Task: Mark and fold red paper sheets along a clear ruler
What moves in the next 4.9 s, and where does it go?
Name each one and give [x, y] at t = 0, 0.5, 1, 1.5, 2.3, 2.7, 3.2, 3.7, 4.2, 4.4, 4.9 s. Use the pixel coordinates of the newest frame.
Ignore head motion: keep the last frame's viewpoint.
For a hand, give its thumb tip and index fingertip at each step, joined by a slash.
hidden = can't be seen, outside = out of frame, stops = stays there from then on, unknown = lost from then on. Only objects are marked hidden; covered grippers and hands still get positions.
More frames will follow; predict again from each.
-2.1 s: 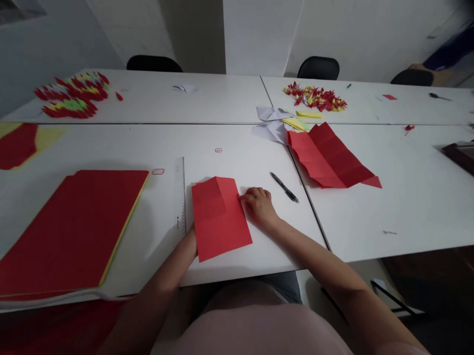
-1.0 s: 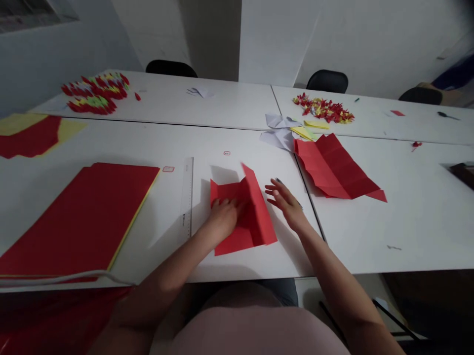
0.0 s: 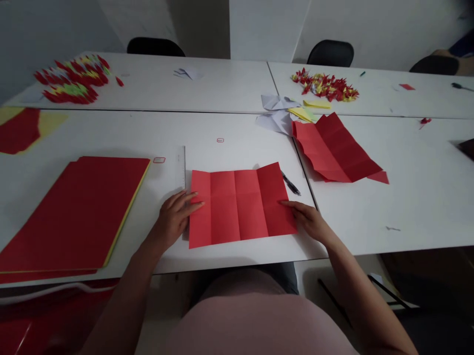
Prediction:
creased red paper sheet: [238, 205] [238, 205] [236, 196] stops
left hand: [184, 213]/[202, 206] [195, 217]/[208, 218] [205, 214]/[202, 212] [205, 209]/[206, 191] [216, 214]/[238, 214] [224, 216]/[239, 217] [227, 215]/[238, 218] [226, 215]/[240, 219] [223, 214]/[238, 218] [224, 213]/[237, 218] [232, 213]/[243, 214]
right hand: [294, 211]/[280, 203] [290, 209]/[279, 203] [284, 203]/[282, 201] [282, 198]/[281, 185] [269, 205]/[249, 211] [259, 208]/[241, 213] [258, 207]/[243, 213] [272, 205]/[258, 210] [297, 200]/[284, 207] [292, 202]/[285, 207] [260, 213]/[248, 213]

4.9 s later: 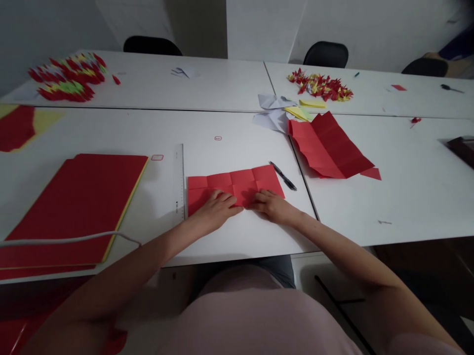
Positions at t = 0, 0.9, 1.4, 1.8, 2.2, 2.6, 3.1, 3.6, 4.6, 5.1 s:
creased red paper sheet: [233, 189] [234, 191] [234, 192] [234, 189] [232, 194] [233, 207] [228, 206] [227, 207] [233, 209] [231, 203]
left hand: [230, 209]/[241, 210] [200, 215]/[214, 220] [170, 218]/[181, 227] [212, 204]/[219, 191] [227, 204]/[220, 183] [234, 204]/[230, 171] [196, 198]/[204, 190] [217, 251]/[225, 217] [207, 244]/[225, 222] [187, 238]/[193, 218]
right hand: [257, 209]/[246, 209] [257, 211]/[247, 210] [258, 211]/[247, 210] [254, 216]/[240, 209] [260, 203]/[252, 198] [237, 233]/[227, 221] [227, 245]/[224, 223] [261, 234]/[250, 210] [274, 235]/[256, 221] [273, 213]/[267, 210]

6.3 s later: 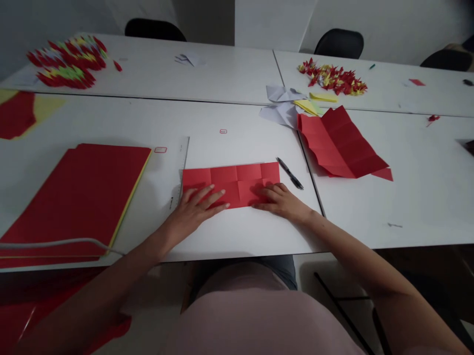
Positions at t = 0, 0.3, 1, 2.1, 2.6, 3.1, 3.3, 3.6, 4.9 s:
left hand: [196, 208]/[229, 205] [200, 208]/[231, 209] [227, 210]/[241, 211] [231, 208]/[238, 212] [231, 207]/[243, 209] [237, 206]/[248, 209] [224, 207]/[238, 210] [213, 207]/[228, 211] [170, 196]/[184, 193]
right hand: [268, 205]/[250, 206] [266, 203]/[247, 206] [261, 204]/[246, 207] [278, 199]/[261, 205] [278, 203]/[269, 204] [270, 207]/[260, 205] stops

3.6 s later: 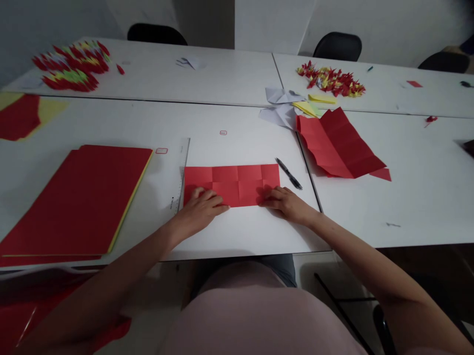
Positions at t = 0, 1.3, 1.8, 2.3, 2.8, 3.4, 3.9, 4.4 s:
creased red paper sheet: [237, 186] [235, 187] [234, 189] [250, 192] [303, 157] [342, 151] [340, 148] [340, 148]
flat red paper sheet: [82, 197] [82, 197] [82, 197] [82, 197] [82, 197] [82, 197] [126, 188] [170, 178]
clear ruler: [179, 175] [173, 172] [167, 176] stops
left hand: [213, 207]/[227, 210] [171, 196]/[184, 193] [214, 201]/[217, 174] [231, 195]/[230, 194] [297, 195]/[293, 181] [99, 191]/[86, 186] unknown
right hand: [270, 207]/[259, 205] [269, 209]/[258, 205] [262, 235]/[255, 217] [244, 230]/[263, 191] [293, 206]/[301, 186] [348, 161]/[350, 162] unknown

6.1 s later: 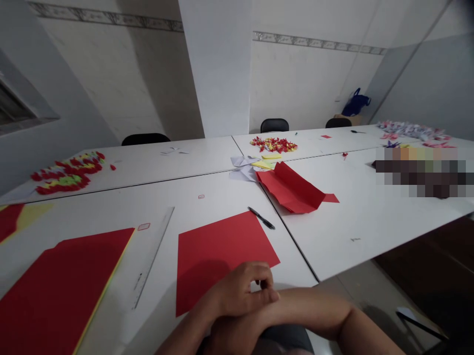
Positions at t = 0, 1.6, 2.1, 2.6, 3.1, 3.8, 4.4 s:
flat red paper sheet: [222, 256] [222, 256] [222, 256] [222, 256] [222, 256] [221, 252] [235, 267]
clear ruler: [154, 253] [154, 253] [154, 253] [158, 250] [162, 247] [180, 215] [225, 240]
black pen: [261, 218] [261, 218] [261, 218] [269, 218] [275, 222] [232, 236] [270, 230]
left hand: [283, 300]/[270, 299] [271, 268]/[270, 281] [172, 264]/[171, 257] [148, 273]/[152, 257] [171, 253]/[167, 246] [220, 248]/[207, 227] [210, 282]/[210, 268]

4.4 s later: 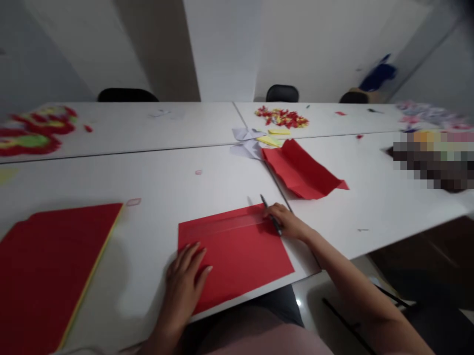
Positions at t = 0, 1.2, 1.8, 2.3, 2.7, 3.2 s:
flat red paper sheet: [232, 251] [236, 266] [251, 269] stops
clear ruler: [222, 225] [223, 241] [236, 236] [231, 236] stops
black pen: [271, 215] [270, 221] [261, 232] [255, 232] stops
left hand: [204, 266]/[205, 252] [215, 264]/[211, 244] [237, 271]/[230, 248] [237, 272]/[222, 245] stops
right hand: [271, 229]/[263, 221] [273, 228]/[262, 221] [266, 235]/[252, 235] [259, 235]/[246, 234] stops

